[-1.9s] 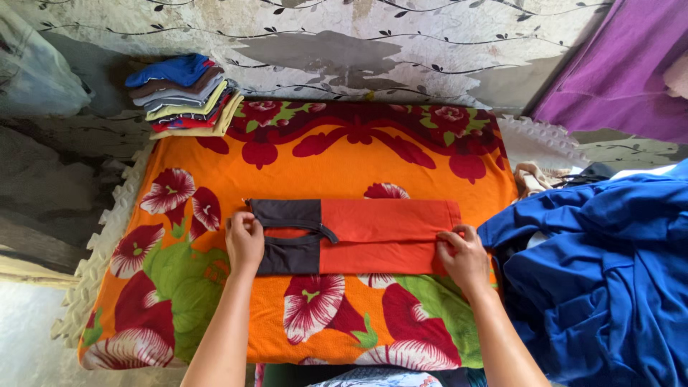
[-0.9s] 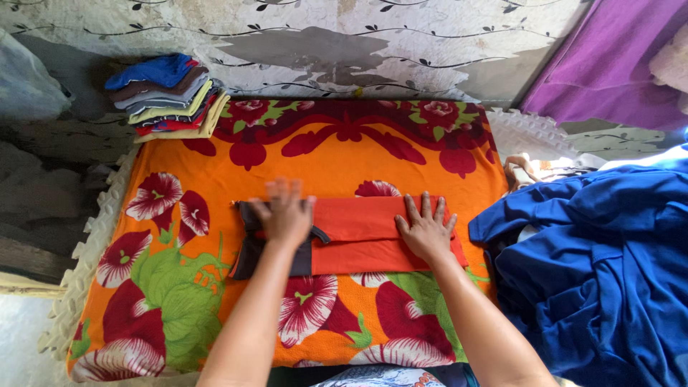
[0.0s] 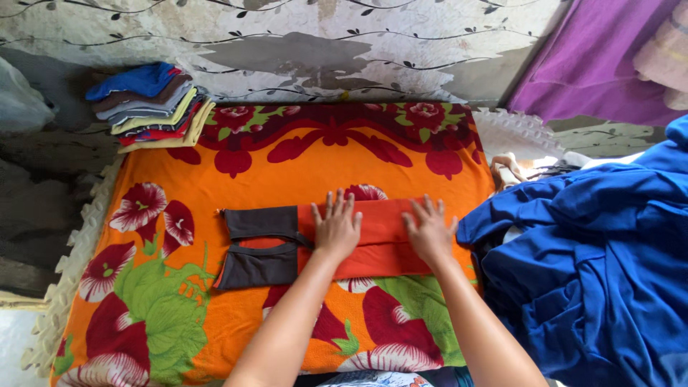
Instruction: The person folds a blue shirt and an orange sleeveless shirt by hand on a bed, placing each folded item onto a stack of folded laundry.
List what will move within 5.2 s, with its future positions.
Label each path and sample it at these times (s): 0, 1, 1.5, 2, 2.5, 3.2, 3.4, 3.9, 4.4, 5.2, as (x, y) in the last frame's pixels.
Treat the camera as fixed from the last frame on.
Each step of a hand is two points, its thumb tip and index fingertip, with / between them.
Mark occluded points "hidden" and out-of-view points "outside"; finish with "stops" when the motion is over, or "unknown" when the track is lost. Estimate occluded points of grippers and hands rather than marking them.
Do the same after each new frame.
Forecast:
orange and dark gray sleeveless shirt: (335, 243) (333, 243) (331, 241) (331, 242) (330, 241) (313, 242) (304, 241) (300, 238) (300, 239) (298, 244)
left hand: (360, 211)/(350, 192) (364, 225)/(363, 201) (372, 230)/(364, 202) (383, 236)/(364, 201) (384, 237)/(369, 202) (298, 202)/(306, 203) (302, 217)/(313, 225) (332, 237)/(316, 225) (317, 236)/(302, 227) (325, 228)/(318, 202)
right hand: (405, 216)/(413, 200) (428, 240)/(426, 229) (421, 226)/(441, 223) (416, 219)/(437, 218) (420, 217)/(415, 212) (362, 216)/(367, 191) (331, 228)/(342, 197) (355, 219)/(354, 203) (336, 230)/(342, 208) (341, 222)/(350, 201)

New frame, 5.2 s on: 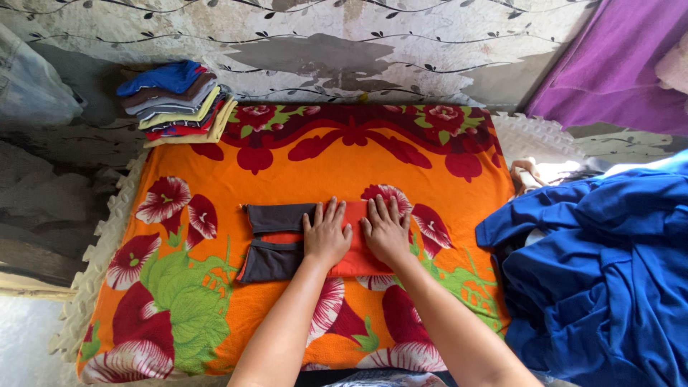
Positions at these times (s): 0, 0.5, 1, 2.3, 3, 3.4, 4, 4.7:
orange and dark gray sleeveless shirt: (320, 241) (321, 240) (321, 240) (319, 238) (320, 240) (320, 239) (323, 234) (341, 233)
left hand: (348, 226)/(341, 200) (349, 227)/(341, 200) (350, 225)/(342, 199) (350, 225)/(342, 198) (348, 225)/(341, 199) (344, 237)/(332, 214) (344, 235)/(327, 210) (352, 233)/(340, 213)
right hand: (363, 220)/(372, 200) (389, 198)/(389, 199) (382, 200)/(383, 201) (371, 204)/(371, 190) (361, 253)/(373, 222) (392, 227)/(400, 226) (376, 221)/(382, 216) (381, 224)/(392, 209)

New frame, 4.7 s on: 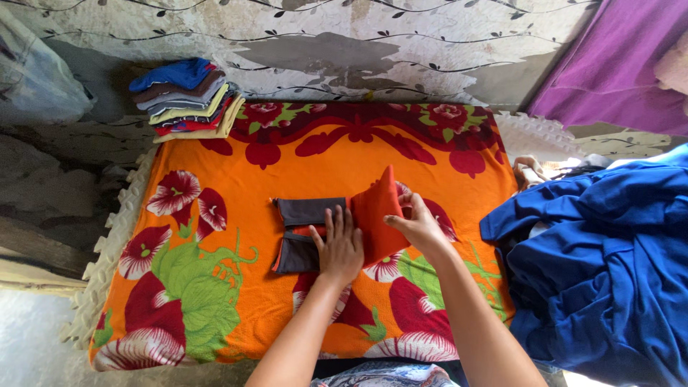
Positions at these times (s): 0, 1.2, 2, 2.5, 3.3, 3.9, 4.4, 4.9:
orange and dark gray sleeveless shirt: (346, 228) (311, 231) (314, 234) (314, 235) (313, 234) (316, 232) (341, 206) (351, 221)
left hand: (357, 228)/(344, 208) (287, 226)/(276, 224) (316, 220)/(305, 199) (337, 226)/(328, 202) (329, 227)/(325, 202) (317, 219)/(311, 195) (311, 210)/(316, 204) (306, 217)/(327, 224)
right hand: (386, 218)/(396, 204) (327, 233)/(331, 209) (351, 201)/(351, 191) (338, 191)/(345, 197) (335, 230)/(345, 207) (335, 228)/(345, 229) (354, 197)/(359, 189) (347, 254)/(335, 225)

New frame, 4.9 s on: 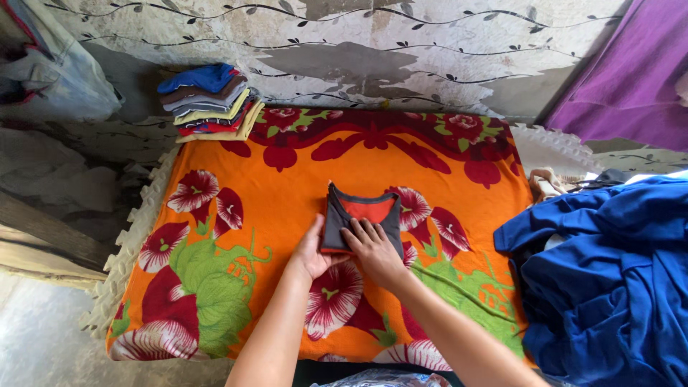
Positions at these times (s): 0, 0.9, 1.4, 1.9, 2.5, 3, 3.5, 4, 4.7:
orange and dark gray sleeveless shirt: (361, 223) (359, 219) (359, 226) (359, 226) (320, 192) (246, 123) (196, 70) (208, 69) (220, 77)
left hand: (317, 217)/(337, 225) (355, 238)/(347, 212) (325, 232)/(309, 226) (330, 235)/(318, 231) (284, 205)/(287, 199) (227, 137)/(211, 121) (175, 88)/(162, 71) (183, 85)/(179, 80) (193, 92)/(189, 88)
right hand: (356, 255)/(346, 226) (360, 235)/(370, 210) (400, 225)/(402, 220) (386, 230)/(393, 234) (348, 209)/(343, 195) (271, 143)/(270, 123) (223, 97)/(222, 73) (222, 84)/(227, 75) (233, 96)/(235, 86)

